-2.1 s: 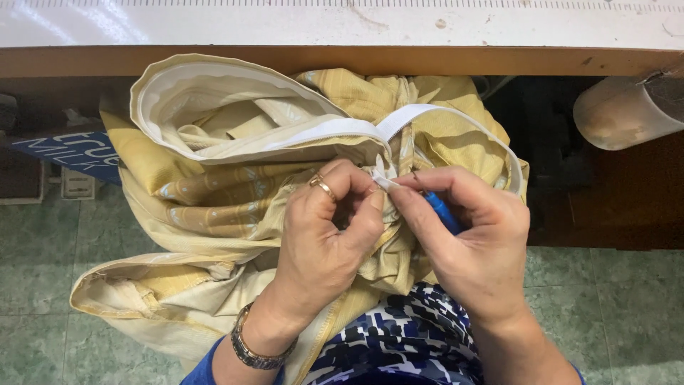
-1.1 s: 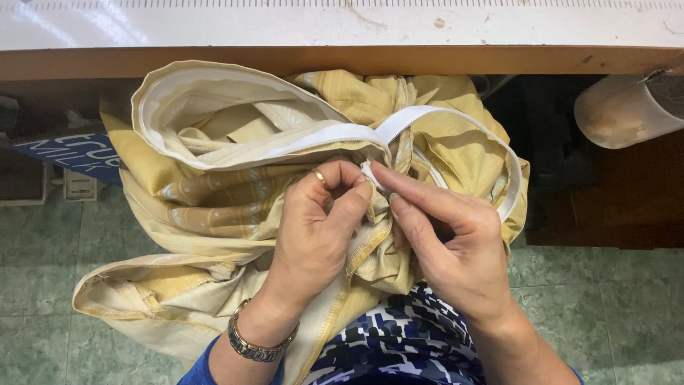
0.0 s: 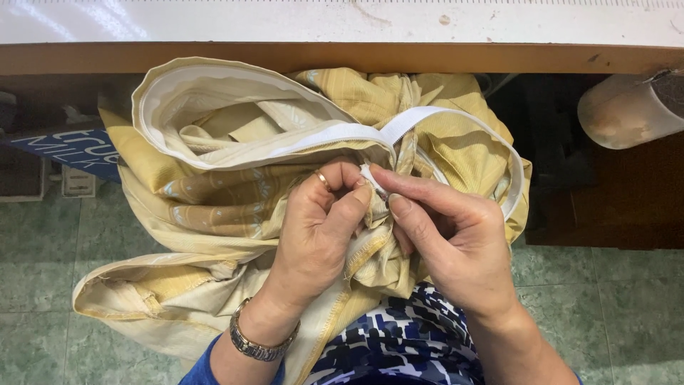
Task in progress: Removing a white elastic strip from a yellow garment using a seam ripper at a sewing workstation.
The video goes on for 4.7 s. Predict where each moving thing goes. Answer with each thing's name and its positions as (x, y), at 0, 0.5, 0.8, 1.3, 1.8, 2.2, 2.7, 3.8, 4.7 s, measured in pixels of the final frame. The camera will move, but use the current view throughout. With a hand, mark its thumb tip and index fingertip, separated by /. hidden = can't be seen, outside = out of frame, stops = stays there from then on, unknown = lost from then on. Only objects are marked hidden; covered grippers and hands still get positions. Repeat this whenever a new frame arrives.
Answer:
left hand: (366, 187)/(365, 202) (369, 189)/(365, 207) (366, 189)/(363, 207) (366, 196)/(366, 206) (366, 192)/(365, 204) (366, 191)/(365, 203) (363, 193)/(364, 201) (370, 193)/(366, 209) (386, 198)/(369, 194)
right hand: (393, 202)/(376, 172) (390, 199)/(376, 172) (392, 202)/(377, 172) (390, 208)/(379, 176) (388, 204)/(376, 177) (391, 204)/(377, 170) (390, 204)/(375, 172) (394, 201)/(379, 170) (399, 180)/(397, 183)

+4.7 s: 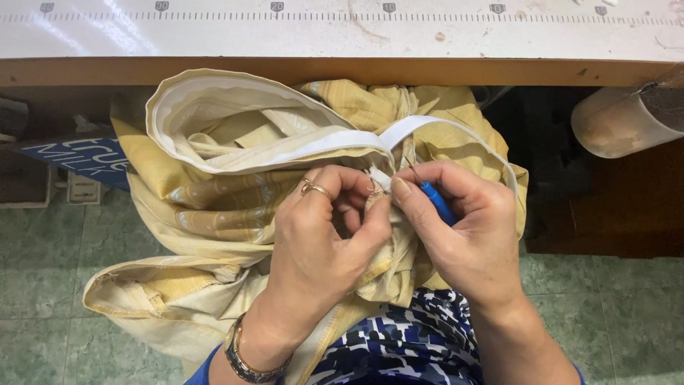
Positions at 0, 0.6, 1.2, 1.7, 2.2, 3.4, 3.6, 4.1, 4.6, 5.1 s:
blue seam ripper: (435, 200) (434, 198) (428, 201) (427, 200) (435, 203) (454, 225) hidden hidden hidden hidden
left hand: (384, 202)/(368, 198) (377, 196)/(365, 200) (382, 195)/(377, 196) (376, 201)/(367, 199) (374, 202)/(373, 193) (373, 177)/(370, 203) (371, 175)/(372, 198) (370, 181)/(376, 196) stops
right hand: (397, 185)/(395, 188) (389, 187)/(394, 187) (391, 185)/(401, 196) (393, 188)/(396, 196) (392, 194)/(394, 184) (417, 187)/(402, 158) (397, 203)/(381, 176) (397, 199)/(378, 174) (396, 201)/(378, 176) (397, 203)/(379, 180)

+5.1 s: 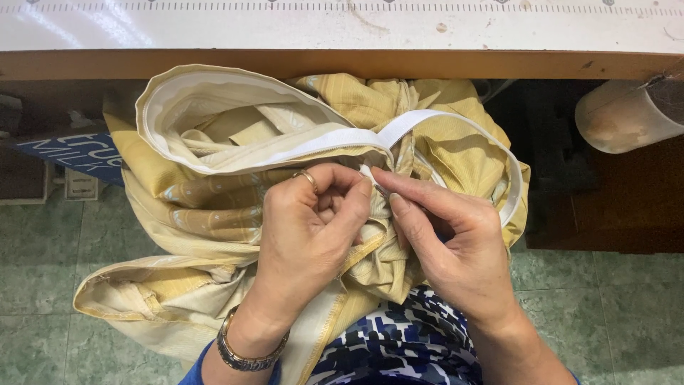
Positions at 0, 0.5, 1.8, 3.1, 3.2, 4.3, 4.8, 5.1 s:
right hand: (396, 201)/(377, 178) (393, 201)/(377, 175) (389, 197)/(379, 184) (387, 183)/(391, 185) (388, 181)/(393, 185) (394, 200)/(380, 171) stops

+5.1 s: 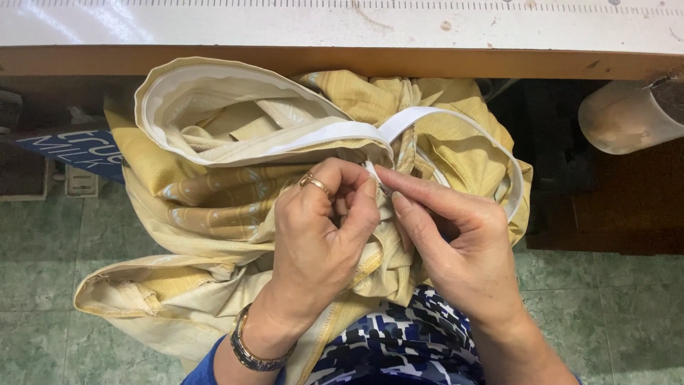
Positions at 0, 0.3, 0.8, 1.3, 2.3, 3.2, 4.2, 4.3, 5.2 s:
left hand: (370, 186)/(367, 197) (372, 186)/(368, 199) (373, 187)/(366, 201) (371, 189)/(367, 202) (368, 184)/(370, 194) (389, 198)/(389, 215) (372, 199)/(369, 203) (371, 194)/(368, 201) (373, 199)/(365, 208)
right hand: (396, 202)/(379, 175) (400, 201)/(378, 176) (395, 200)/(379, 176) (395, 202)/(380, 181) (392, 197)/(383, 182) (409, 172)/(384, 190) (392, 176)/(396, 179) (410, 181)/(405, 153) (399, 199)/(376, 172)

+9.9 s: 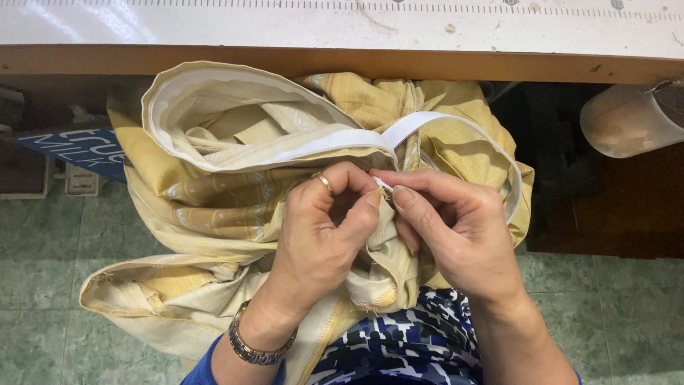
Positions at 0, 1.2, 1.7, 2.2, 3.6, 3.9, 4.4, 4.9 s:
left hand: (375, 195)/(369, 213) (370, 194)/(366, 213) (364, 195)/(361, 212) (365, 196)/(361, 213) (367, 187)/(360, 214) stops

